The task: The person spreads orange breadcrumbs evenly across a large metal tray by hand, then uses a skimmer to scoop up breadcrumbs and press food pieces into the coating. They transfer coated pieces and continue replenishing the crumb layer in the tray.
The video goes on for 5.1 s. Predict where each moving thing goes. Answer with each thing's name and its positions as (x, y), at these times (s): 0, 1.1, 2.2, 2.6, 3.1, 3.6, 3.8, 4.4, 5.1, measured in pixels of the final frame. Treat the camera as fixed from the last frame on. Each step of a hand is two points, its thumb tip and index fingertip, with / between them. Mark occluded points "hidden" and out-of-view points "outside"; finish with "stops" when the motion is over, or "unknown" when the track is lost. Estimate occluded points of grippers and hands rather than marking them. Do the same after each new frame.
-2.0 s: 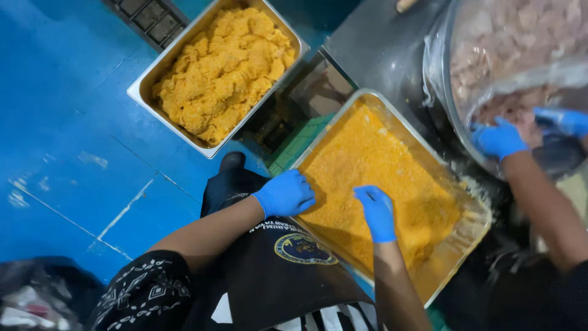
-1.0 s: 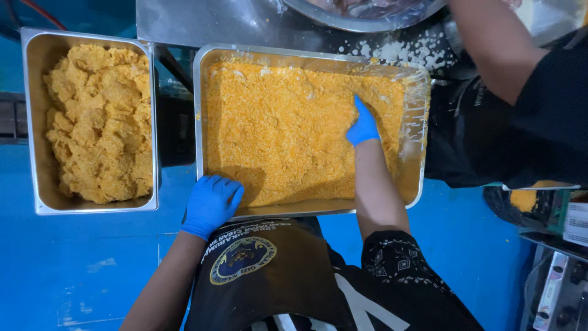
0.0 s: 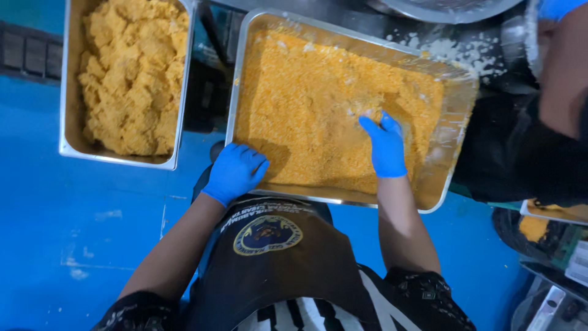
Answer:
breaded chicken piece: (369, 110) (307, 126) (302, 120) (298, 112) (297, 118) (287, 120) (295, 112) (294, 119) (275, 90)
left hand: (265, 165)/(260, 164) (269, 167)/(259, 168) (273, 166)/(261, 163) (271, 166)/(258, 165) (271, 166)/(259, 164) (271, 167)/(257, 167) (272, 166)/(257, 168) (275, 164)/(261, 164) (277, 155)/(264, 156)
right hand: (363, 121)/(365, 110) (282, 154)/(297, 112) (310, 135)/(307, 114) (316, 169)/(323, 154) (275, 140)/(289, 101) (266, 146)/(269, 104) (292, 113)/(299, 92) (308, 119)/(305, 112) (303, 103)/(290, 86)

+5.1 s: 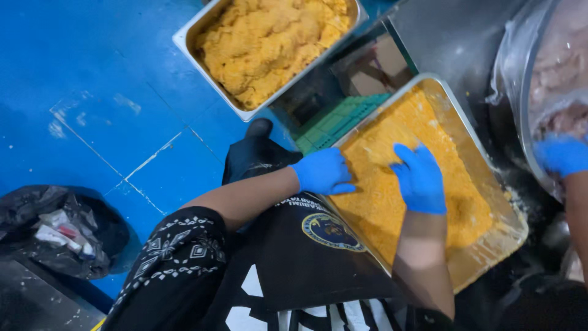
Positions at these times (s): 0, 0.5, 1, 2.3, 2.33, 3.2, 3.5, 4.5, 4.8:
breaded chicken piece: hidden hidden hidden (435, 173) (436, 178) (388, 177) (395, 175) (400, 178) (391, 176)
left hand: (352, 190)/(337, 181) (350, 190)/(337, 182) (335, 193)/(325, 186) (336, 187)/(324, 181) stops
right hand: (392, 165)/(395, 147) (393, 172)/(394, 167) (455, 212)/(444, 198) (441, 175)/(439, 164) (441, 178)/(443, 168) (387, 185)/(401, 175) (363, 163)/(404, 153) (406, 180)/(415, 173) (368, 196)/(390, 193)

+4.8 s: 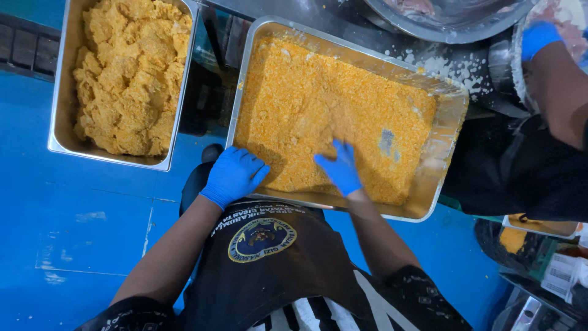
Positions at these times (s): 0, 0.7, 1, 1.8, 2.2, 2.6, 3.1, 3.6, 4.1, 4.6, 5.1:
breaded chicken piece: (323, 120) (318, 114) (313, 112) (313, 112) (288, 67) (143, 26) hidden hidden hidden hidden hidden
breaded chicken piece: hidden hidden hidden hidden hidden hidden hidden hidden (316, 89) (307, 125) (312, 130)
left hand: (266, 171)/(256, 172) (266, 170)/(255, 172) (268, 168)/(257, 170) (271, 167)/(260, 168) (273, 158)/(263, 159) (272, 156)/(263, 157) (270, 170)/(260, 170) stops
right hand: (316, 152)/(335, 134) (283, 128)/(311, 95) (294, 122)/(307, 92) (354, 114)/(362, 103) (298, 60)/(295, 50) (270, 26)/(276, 43) (379, 77)/(377, 85) (316, 47)/(297, 54) (307, 59)/(298, 57) (327, 135)/(330, 109) (320, 148)/(329, 127)

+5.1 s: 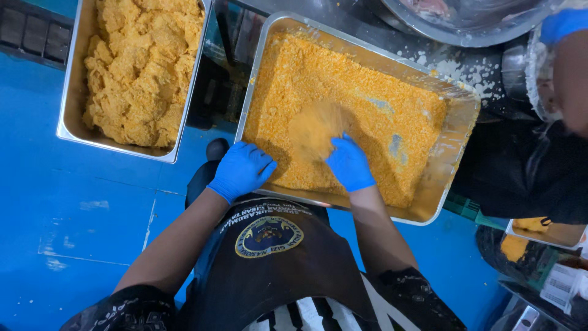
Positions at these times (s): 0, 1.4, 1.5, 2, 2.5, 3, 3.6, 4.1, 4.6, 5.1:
breaded chicken piece: (319, 129) (327, 116) (332, 117) (333, 114) (337, 116) (327, 108) (336, 116) (383, 113) outside hidden
right hand: (326, 147)/(336, 127) (328, 120)/(333, 107) (342, 118)/(347, 104) (328, 141)/(320, 136) (320, 117)/(349, 91) (302, 122)/(321, 84) (331, 131)/(336, 121) (371, 118)/(389, 101) outside (325, 66)/(328, 60)

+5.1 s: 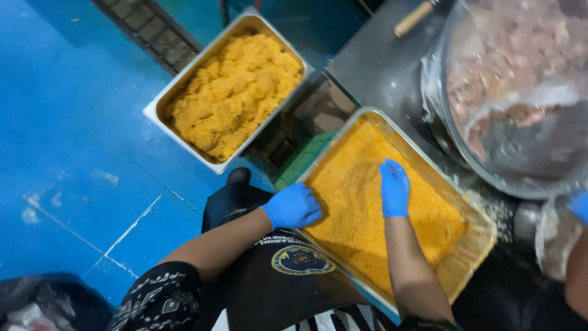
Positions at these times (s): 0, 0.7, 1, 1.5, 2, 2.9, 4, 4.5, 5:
breaded chicken piece: hidden hidden (346, 147) (386, 197) (356, 188) (356, 188) (371, 189) (395, 210) (400, 217)
left hand: (318, 215)/(308, 212) (314, 217)/(305, 215) (313, 217)/(304, 214) (309, 219)/(302, 215) (306, 219)/(299, 216) (306, 219)/(299, 216) stops
right hand: (381, 160)/(383, 156) (368, 135)/(355, 137) (356, 144)/(345, 141) (392, 201)/(387, 186) (340, 233)/(364, 217) (324, 210)/(333, 201) (378, 195)/(383, 187) (353, 246)/(380, 241) (398, 224)/(402, 219)

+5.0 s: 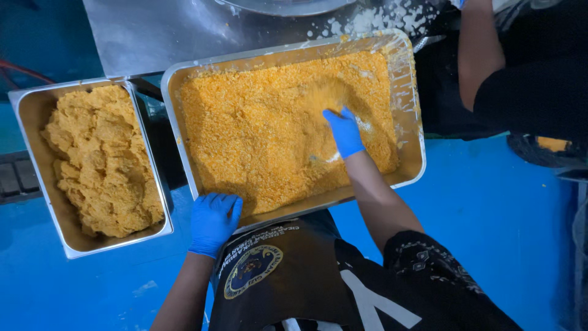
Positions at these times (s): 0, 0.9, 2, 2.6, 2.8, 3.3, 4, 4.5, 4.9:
breaded chicken piece: (325, 97) (295, 97) (302, 99) (320, 99) (306, 96) (316, 85) (327, 71) hidden hidden
left hand: (239, 201)/(235, 200) (239, 199)/(235, 200) (254, 205)/(251, 194) (250, 204)/(249, 191) (250, 203)/(248, 191) (250, 202)/(247, 191) (250, 200)/(248, 192) (245, 204)/(246, 195) (240, 206)/(240, 197)
right hand: (325, 108)/(326, 99) (272, 123)/(277, 92) (293, 85)/(293, 91) (298, 105)/(321, 72) (272, 110)/(291, 76) (295, 89)/(306, 61) (325, 89)/(325, 69) (317, 136)/(341, 130) (299, 113)/(315, 90)

